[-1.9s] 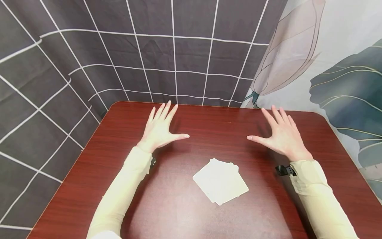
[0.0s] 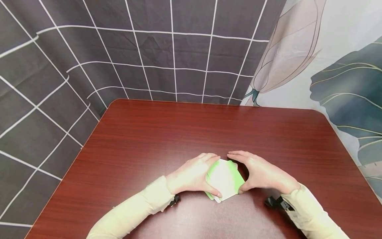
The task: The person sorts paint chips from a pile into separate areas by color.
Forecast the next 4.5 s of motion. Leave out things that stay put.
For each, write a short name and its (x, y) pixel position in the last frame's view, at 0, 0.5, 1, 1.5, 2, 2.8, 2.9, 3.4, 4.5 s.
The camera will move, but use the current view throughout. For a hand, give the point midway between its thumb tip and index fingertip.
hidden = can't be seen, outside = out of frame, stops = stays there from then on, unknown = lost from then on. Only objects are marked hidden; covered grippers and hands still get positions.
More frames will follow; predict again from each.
green square paint chip: (227, 181) (226, 178) (235, 144) (240, 130) (245, 132) stops
green square paint chip: hidden hidden (221, 176) (221, 176) (221, 176) (221, 176) (221, 176) (222, 175) (234, 137)
left hand: (223, 176) (223, 178) (229, 146) (234, 133) (235, 128) (221, 160) (219, 168) (217, 178) (229, 138)
right hand: (236, 173) (235, 177) (242, 146) (247, 131) (248, 129) (234, 160) (232, 170) (231, 178) (244, 138)

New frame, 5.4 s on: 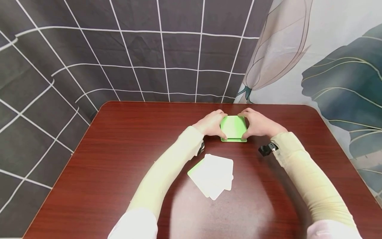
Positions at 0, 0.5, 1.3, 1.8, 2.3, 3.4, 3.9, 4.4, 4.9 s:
green square paint chip: (233, 127) (232, 131) (227, 135) stops
pale pink square paint chip: (218, 173) (218, 173) (218, 173) (218, 173) (218, 173) (209, 155) (190, 124) (187, 132) (185, 132)
left hand: (230, 127) (229, 130) (227, 124) (223, 144) (214, 167) (204, 155) (187, 125) (184, 132) (184, 131)
right hand: (242, 127) (242, 130) (237, 123) (234, 139) (228, 164) (219, 156) (201, 125) (196, 133) (195, 130)

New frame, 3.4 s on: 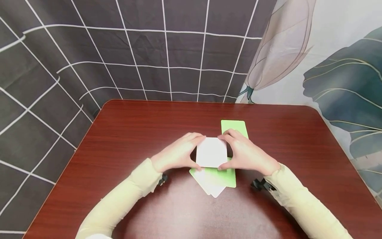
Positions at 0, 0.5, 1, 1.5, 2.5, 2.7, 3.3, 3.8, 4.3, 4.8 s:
pale pink square paint chip: (212, 153) (194, 122) (190, 130) stops
green square paint chip: (221, 175) (221, 175) (221, 175) (221, 175) (221, 175) (221, 175) (220, 172) (221, 165) (233, 132) (235, 124)
left hand: (206, 153) (189, 123) (186, 131) (186, 130) (208, 149) (212, 160) (215, 171) (217, 165) (228, 132) (233, 124)
right hand: (221, 154) (203, 124) (198, 131) (197, 129) (220, 142) (224, 151) (229, 174) (231, 168) (243, 133) (246, 125)

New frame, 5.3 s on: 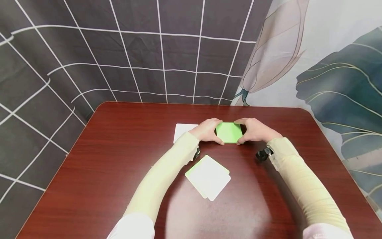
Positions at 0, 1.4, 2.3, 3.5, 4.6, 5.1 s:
pale pink square paint chip: (211, 179) (211, 179) (213, 177) (193, 135) (186, 133) (185, 136)
left hand: (226, 132) (211, 173) (212, 173) (193, 135) (186, 131) (195, 137)
right hand: (239, 132) (226, 152) (221, 179) (205, 137) (195, 132) (204, 132)

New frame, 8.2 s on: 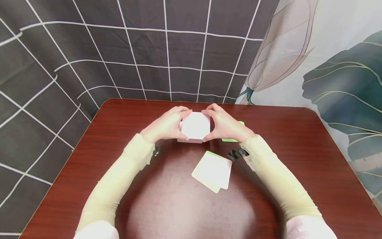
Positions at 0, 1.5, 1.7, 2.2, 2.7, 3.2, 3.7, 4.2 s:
pale pink square paint chip: (196, 125) (190, 133) stops
pale pink square paint chip: (215, 171) (215, 171) (215, 171) (215, 171) (215, 171) (215, 170) (218, 164) (217, 149)
left hand: (193, 125) (198, 136) (202, 142) (209, 161) (210, 168) (211, 169) (214, 161) (213, 147)
right hand: (205, 126) (210, 129) (216, 134) (226, 155) (226, 171) (227, 175) (230, 167) (229, 152)

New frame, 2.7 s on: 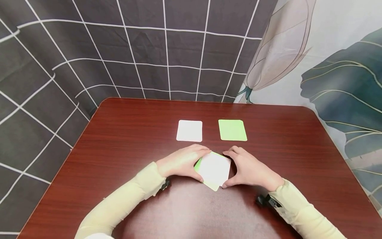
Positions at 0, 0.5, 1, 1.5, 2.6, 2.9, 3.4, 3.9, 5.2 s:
pale pink square paint chip: (214, 169) (214, 169) (217, 162) (216, 148) (191, 124) (189, 128) stops
left hand: (210, 167) (211, 167) (213, 160) (212, 146) (186, 123) (185, 126) (186, 129) (194, 130) (209, 158)
right hand: (225, 169) (226, 173) (230, 166) (228, 150) (201, 124) (199, 128) (199, 131) (202, 126) (220, 146)

